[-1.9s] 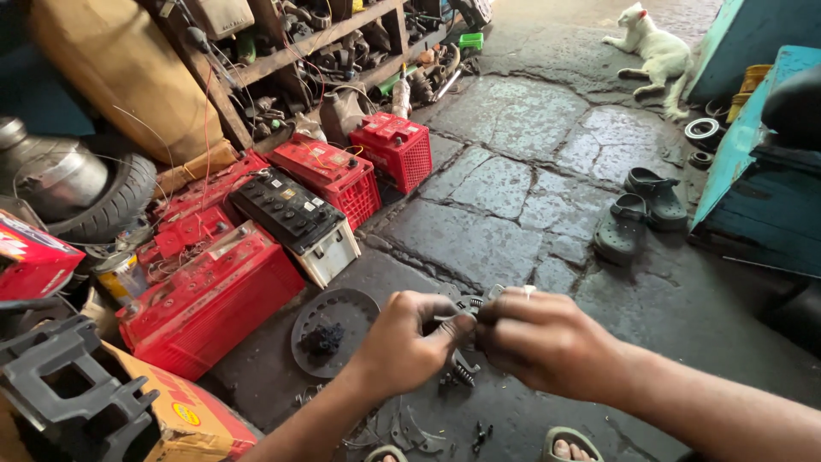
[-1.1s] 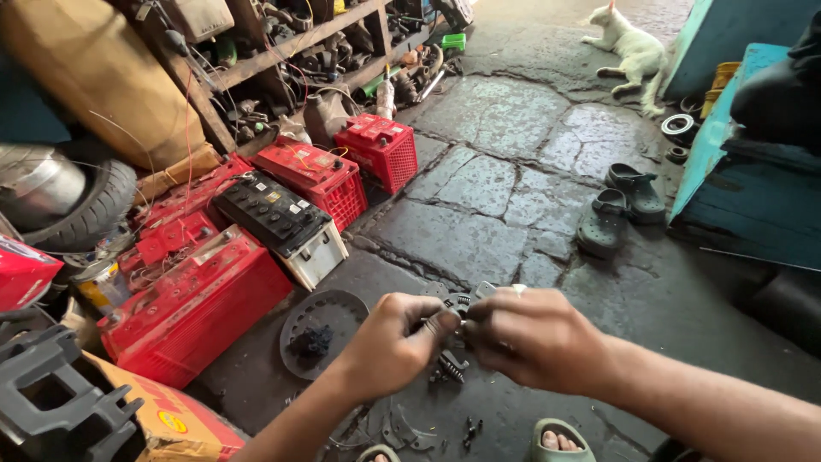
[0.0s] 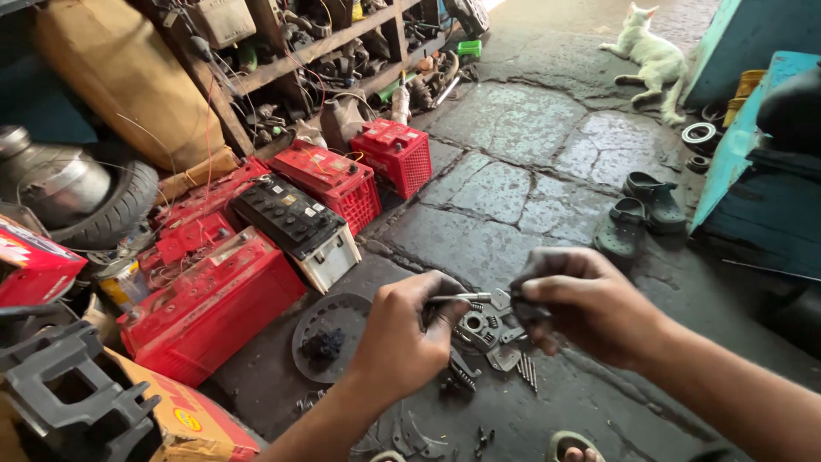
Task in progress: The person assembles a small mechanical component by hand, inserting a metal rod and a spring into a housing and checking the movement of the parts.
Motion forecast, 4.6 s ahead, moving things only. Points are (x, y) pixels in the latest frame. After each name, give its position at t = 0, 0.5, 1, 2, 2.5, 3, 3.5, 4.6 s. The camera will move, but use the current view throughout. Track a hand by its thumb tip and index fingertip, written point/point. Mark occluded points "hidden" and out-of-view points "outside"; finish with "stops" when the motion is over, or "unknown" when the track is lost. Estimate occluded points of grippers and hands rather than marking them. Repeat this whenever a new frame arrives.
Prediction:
thin silver metal rod: (462, 298) (467, 297) (474, 315) (479, 313) (485, 311) (492, 309) (496, 306) hidden
small dark folded piece of sandpaper: (529, 308) (510, 292) (499, 310) (496, 318) (509, 318) (519, 317) (518, 313) (501, 318)
left hand: (462, 305)/(458, 298) (470, 306)/(461, 300) (461, 326)/(468, 310) (454, 332)/(467, 315) (458, 319)/(473, 308) (461, 322)/(473, 307) (467, 320)/(479, 305) (466, 326)/(468, 311)
right hand: (529, 288)/(525, 293) (509, 277)/(498, 287) (496, 325)/(492, 318) (492, 330)/(494, 328) (498, 316)/(504, 314) (502, 313)/(511, 316) (513, 326)/(509, 308) (497, 340)/(506, 328)

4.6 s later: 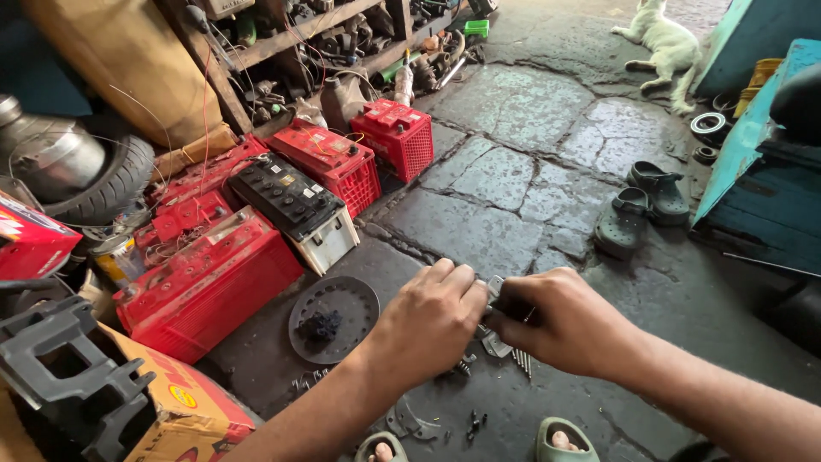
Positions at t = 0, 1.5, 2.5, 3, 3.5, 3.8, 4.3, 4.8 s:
small dark folded piece of sandpaper: (507, 305) (494, 283) (488, 284) (492, 288) (491, 289) (493, 287) (509, 279) (501, 279)
left hand: (471, 312)/(474, 298) (448, 299)/(452, 295) (453, 295)/(458, 292) (459, 294)/(462, 293) (456, 293)/(458, 288) (453, 291)/(461, 275) (466, 269)/(460, 264) (470, 261)/(457, 273)
right hand: (501, 327)/(511, 316) (483, 299)/(488, 263) (500, 308)/(470, 281) (492, 306)/(482, 290) (486, 301)/(484, 286) (493, 285)/(487, 288) (503, 278)/(507, 284) (495, 286)/(495, 286)

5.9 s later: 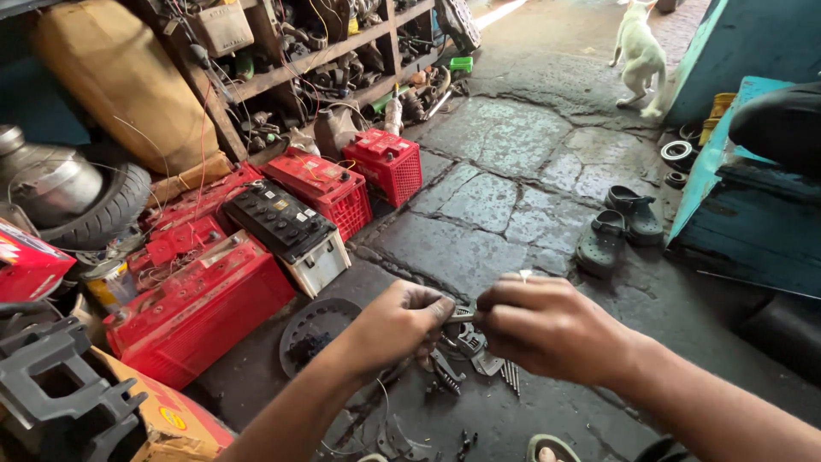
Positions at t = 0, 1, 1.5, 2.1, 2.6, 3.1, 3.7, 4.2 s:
thin silver metal rod: (459, 318) (455, 319) (456, 326) (455, 334) (459, 305) (470, 319) (463, 327) (469, 340)
small dark folded piece of sandpaper: (482, 320) (481, 317) hidden hidden (508, 314) (500, 317) (494, 331) (493, 341)
left hand: (457, 304)/(448, 331) (450, 320)/(455, 309) (451, 314)/(440, 344) (445, 327)/(434, 345) (427, 305)/(444, 286) (441, 327)/(456, 303) (451, 330)/(450, 326) (461, 329)/(449, 345)
right hand: (487, 342)/(489, 324) (475, 331)/(479, 328) (490, 353)/(495, 340) (481, 350)/(484, 340) (501, 319)/(506, 322) (492, 309)/(490, 322) (490, 340)/(501, 330) (493, 357)/(500, 352)

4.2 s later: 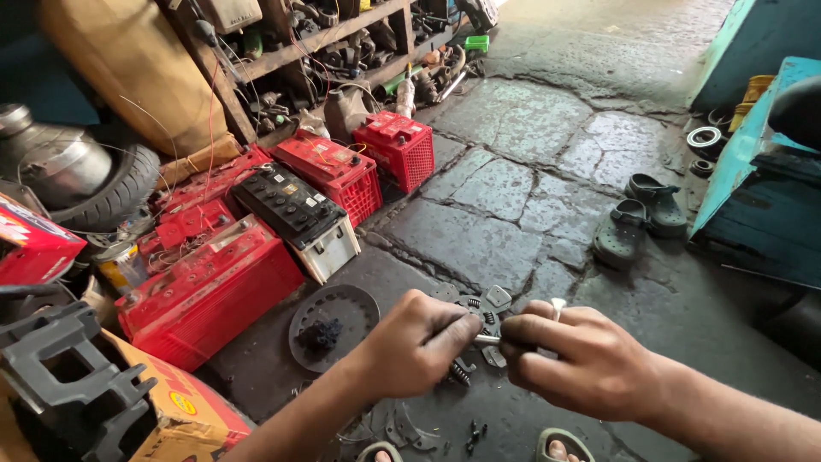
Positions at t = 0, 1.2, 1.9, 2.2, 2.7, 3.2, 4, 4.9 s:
thin silver metal rod: (484, 339) (486, 329) (489, 337) (464, 327) (479, 323) (486, 338) (495, 342) (481, 332)
small dark folded piece of sandpaper: (511, 343) (513, 332) (514, 340) (583, 336) (538, 321) (535, 330) (531, 342) (511, 328)
left hand: (475, 327)/(462, 342) (482, 315)/(461, 325) (480, 333)/(454, 341) (440, 295)/(421, 362) (468, 308)/(442, 364) (479, 319)/(465, 370) (488, 328)/(459, 364) (457, 333)/(458, 326)
right hand: (510, 359)/(518, 354) (509, 351)/(526, 343) (508, 356)/(528, 346) (583, 371)/(606, 355) (531, 325)/(544, 304) (516, 354)/(507, 315) (523, 323)/(510, 309) (508, 343)/(510, 331)

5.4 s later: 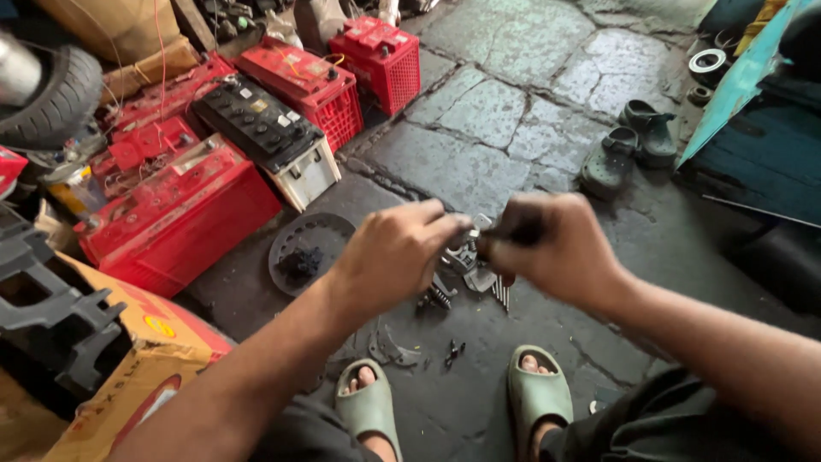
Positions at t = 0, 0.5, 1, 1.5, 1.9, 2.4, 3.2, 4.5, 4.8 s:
thin silver metal rod: (471, 234) (470, 247) (464, 251) (471, 246) (462, 230) (460, 230) hidden (465, 228) (465, 225)
small dark folded piece of sandpaper: (495, 239) (495, 242) (494, 246) (494, 250) (520, 211) (514, 213) hidden (496, 233) (499, 229)
left hand: (445, 237)/(464, 221) (456, 254)/(451, 246) (457, 255)/(452, 250) (449, 250)/(442, 250) (450, 239)/(439, 236) (455, 244)/(450, 225) (440, 233)/(441, 210) (460, 236)/(461, 217) (462, 232)/(463, 214)
right hand: (491, 243)/(504, 248) (487, 255)/(489, 247) (486, 275)/(489, 261) (493, 259)/(499, 257) (519, 195)/(516, 191) (510, 210)/(506, 199) (650, 152)/(625, 141) (497, 235)/(486, 230) (507, 232)/(499, 237)

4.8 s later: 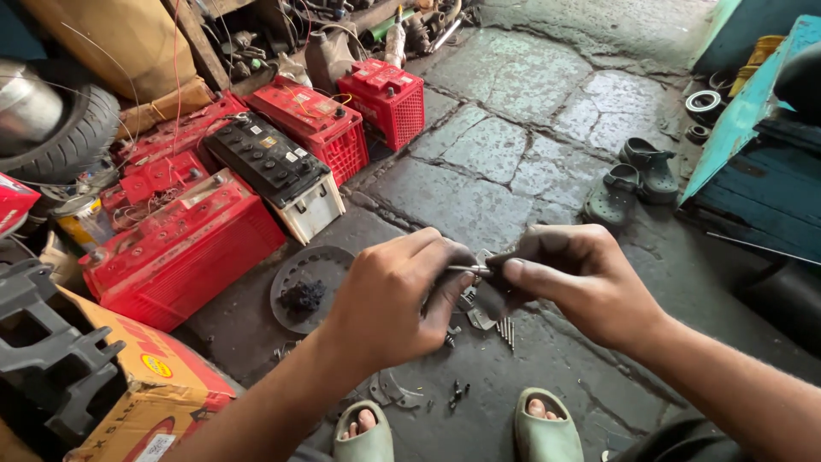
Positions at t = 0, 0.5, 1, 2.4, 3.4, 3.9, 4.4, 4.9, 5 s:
thin silver metal rod: (467, 268) (484, 300) (460, 293) (459, 304) (476, 293) (485, 287) (449, 258) (452, 264) (453, 270)
small dark folded piece of sandpaper: (502, 272) hidden hidden (486, 309) (510, 347) (524, 314) (483, 294) (479, 299) (482, 304)
left hand: (465, 276)/(466, 259) (469, 301)/(457, 306) (453, 294)/(447, 297) (434, 311)/(442, 302) (490, 320)/(480, 303) (468, 264)/(461, 250) (444, 237)/(449, 237) (444, 243)/(446, 242) (448, 248)/(449, 246)
right hand: (510, 275)/(501, 280) (501, 321)/(508, 310) (479, 332)/(492, 315) (477, 309)/(480, 313) (507, 329)/(510, 329) (496, 310)/(510, 316) (454, 288)/(470, 295) (465, 288)/(477, 295) (464, 294)/(474, 301)

